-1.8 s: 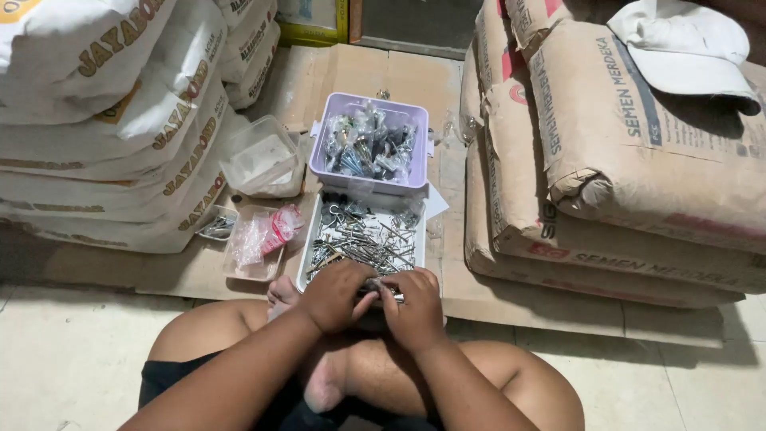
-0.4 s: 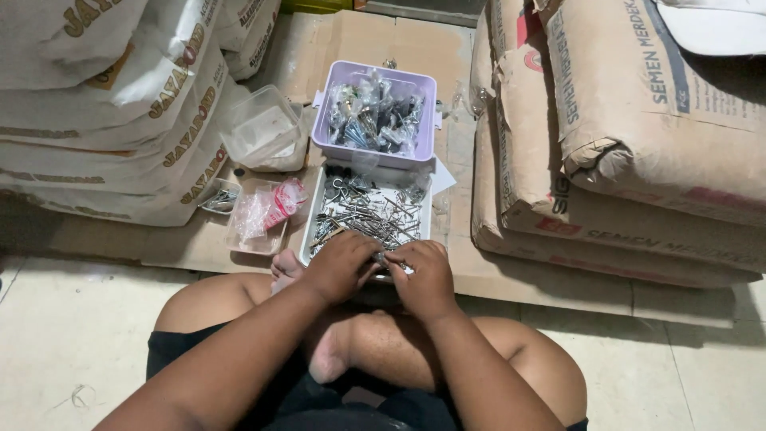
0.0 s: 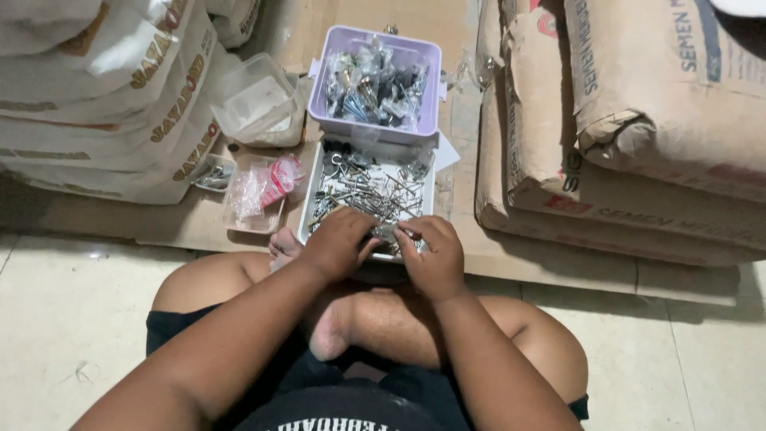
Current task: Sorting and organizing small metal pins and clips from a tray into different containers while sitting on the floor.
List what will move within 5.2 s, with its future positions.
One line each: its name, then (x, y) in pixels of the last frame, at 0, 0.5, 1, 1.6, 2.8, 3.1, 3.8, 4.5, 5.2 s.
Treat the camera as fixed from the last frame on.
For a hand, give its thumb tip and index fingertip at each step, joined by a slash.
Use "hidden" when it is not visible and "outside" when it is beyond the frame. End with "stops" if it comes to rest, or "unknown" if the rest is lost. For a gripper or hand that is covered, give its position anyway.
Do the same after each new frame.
small plastic packet of metal pins: (385, 232) (388, 225) (390, 218) (393, 221) (382, 232) (377, 216) (396, 226) (387, 206) (396, 224)
left hand: (376, 241)/(376, 222) (378, 237)/(376, 219) (377, 233)/(373, 216) (377, 234)/(374, 217) (377, 240)/(385, 222) (369, 214)/(378, 196) (386, 209)/(394, 203) (376, 192)/(364, 211) (376, 211)/(380, 220)
right hand: (396, 232)/(398, 224) (401, 227)/(400, 211) (398, 233)/(407, 219) (413, 221)/(416, 219) (381, 238)/(381, 229) (402, 227)/(400, 216) (407, 231)/(399, 220) (409, 226)/(419, 196) (401, 241)/(405, 224)

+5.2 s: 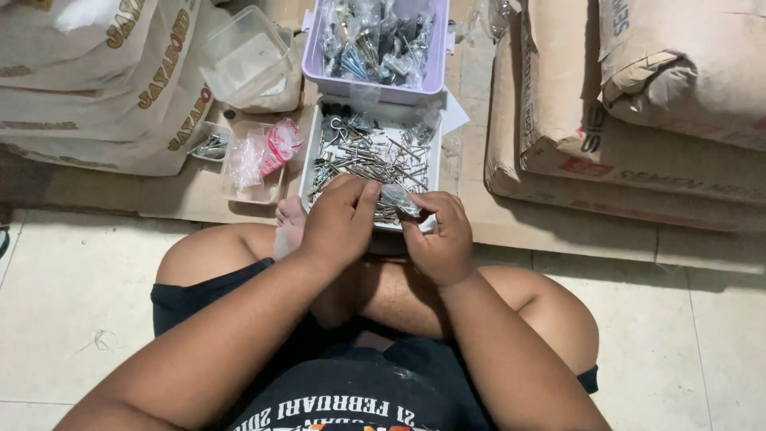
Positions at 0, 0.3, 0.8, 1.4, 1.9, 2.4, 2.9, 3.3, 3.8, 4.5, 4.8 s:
small plastic packet of metal pins: (399, 199) (396, 198) (391, 195) (332, 92) (334, 67) (337, 77) (315, 68) stops
left hand: (376, 184)/(382, 195) (377, 195)/(380, 179) (390, 194)/(380, 183) (326, 87)/(324, 86) (321, 63)/(319, 60) (326, 72)/(321, 70) (326, 90)/(319, 79) (289, 180)/(280, 172) (278, 178)/(268, 161) (266, 176)/(262, 170) (281, 175)/(270, 154)
right hand: (405, 216)/(409, 199) (407, 217)/(410, 200) (398, 209)/(398, 204) (397, 217)/(408, 190) (397, 221)/(406, 196) (398, 229)/(406, 205) (382, 227)/(386, 190) (372, 222)/(381, 183) (370, 239)/(371, 203) (371, 231)/(376, 198) (369, 229)/(375, 197)

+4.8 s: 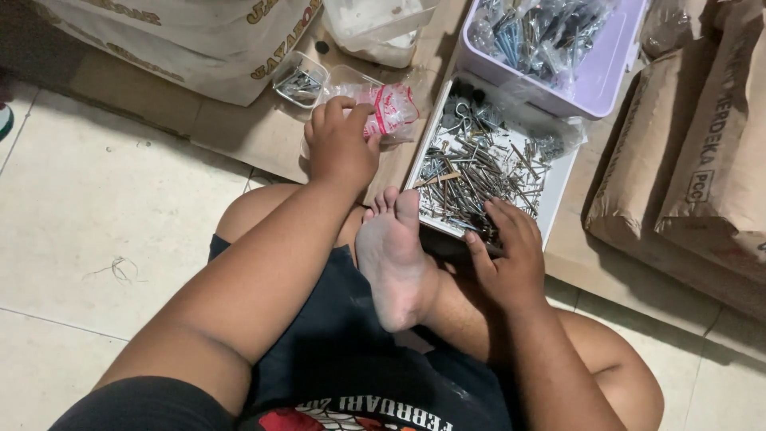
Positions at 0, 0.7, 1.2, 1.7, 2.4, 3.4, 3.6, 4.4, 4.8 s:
pink-printed pack of plastic bags: (379, 109) (373, 114) (377, 117) (376, 117) (372, 116) (356, 106) (371, 106) (376, 129) (376, 129)
empty clear plastic bag: hidden hidden hidden hidden (408, 138) (444, 112) (528, 111) (520, 236) (514, 225)
left hand: (376, 139)/(371, 113) (383, 140)/(375, 129) (375, 146)/(385, 124) (393, 131)/(371, 129) (388, 129)/(378, 127) (378, 137)/(380, 127) (400, 126)/(399, 117) (494, 235)/(491, 217) (471, 233)/(474, 216)
right hand: (465, 234)/(485, 204) (480, 230)/(490, 220) (480, 232)/(491, 218) (481, 230)/(492, 216) (420, 154)/(425, 131) (476, 109)/(479, 106) (532, 127)/(546, 133) (571, 255)/(573, 239) (561, 244)/(582, 231)

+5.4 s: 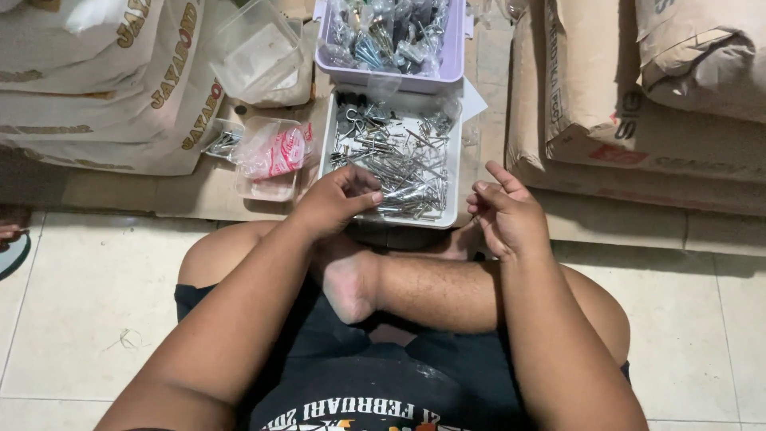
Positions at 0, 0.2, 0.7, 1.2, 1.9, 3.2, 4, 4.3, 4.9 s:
empty clear plastic bag: (421, 189) (419, 189) (399, 184) (388, 186) (381, 213) (448, 157) (435, 160) (433, 167) (419, 172)
left hand: (377, 200)/(374, 184) (371, 193)/(367, 177) (366, 189)/(363, 182) (357, 192)/(351, 185) (338, 200)/(339, 197) (401, 264)/(379, 249) (392, 279)/(360, 257) (395, 248)/(380, 237) (414, 195)/(414, 187)
right hand: (480, 187)/(493, 167) (474, 191)/(481, 172) (404, 277)/(413, 240) (323, 296)/(321, 289) (435, 186)/(429, 173) (491, 160)/(488, 160) (471, 164)/(470, 164) (440, 169)/(445, 171) (421, 197)/(429, 193)

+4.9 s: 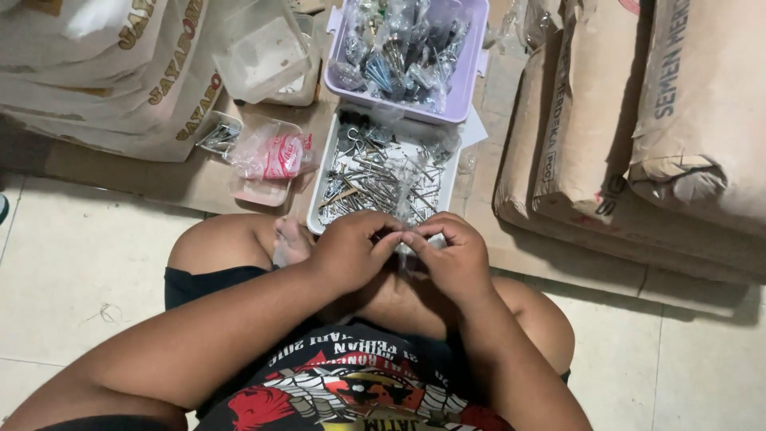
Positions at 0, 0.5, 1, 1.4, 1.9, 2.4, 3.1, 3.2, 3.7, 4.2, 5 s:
empty clear plastic bag: (407, 213) (400, 207) (401, 218) (396, 222) (401, 232) (389, 230) (389, 225) (395, 232) (387, 230) (405, 234) (401, 231)
left hand: (399, 236)/(399, 227) (387, 231)/(387, 218) (390, 236)/(389, 228) (380, 229)/(381, 222) (379, 235)/(384, 228) (364, 233)/(363, 225) (370, 217)/(369, 205) (380, 227)/(381, 216) (375, 226)/(366, 220) (390, 239)/(387, 245) (385, 250)/(384, 243)
right hand: (405, 239)/(413, 235) (398, 239)/(399, 223) (401, 234)/(413, 243) (400, 242)/(412, 248) (415, 241)/(419, 245) (405, 241)/(402, 232) (406, 238)/(404, 231) (408, 235)/(405, 230) (414, 237)/(408, 233) (427, 223)/(418, 236) (413, 240)/(415, 223)

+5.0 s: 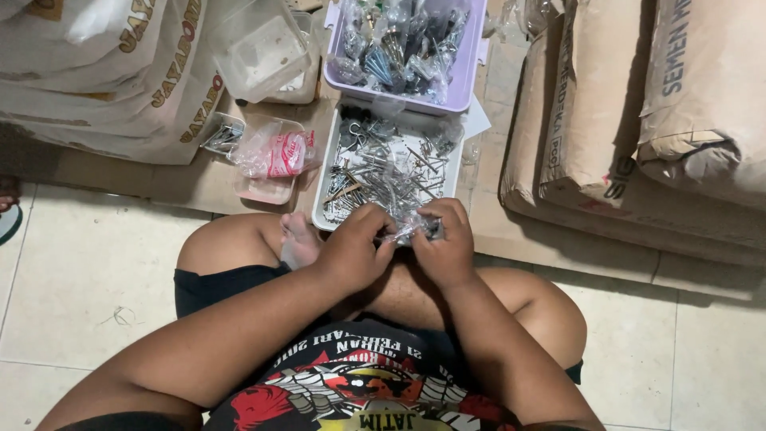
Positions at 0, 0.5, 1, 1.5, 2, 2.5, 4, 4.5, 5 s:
empty clear plastic bag: (406, 218) (399, 210) (391, 203) (395, 220) (395, 214) (394, 201) (413, 175) stops
left hand: (391, 237)/(390, 230) (383, 229)/(382, 213) (373, 210)/(374, 198) (375, 223)/(372, 213) (384, 234)/(379, 222) (373, 213)/(371, 203) (433, 277)/(466, 212) (420, 273)/(427, 207) (385, 240)/(385, 202)
right hand: (419, 227)/(420, 210) (419, 223)/(419, 212) (405, 224)/(406, 224) (409, 236)/(420, 247) (404, 226)/(410, 216) (414, 224)/(415, 211) (496, 225)/(448, 280) (425, 257)/(404, 194) (416, 216)/(426, 178)

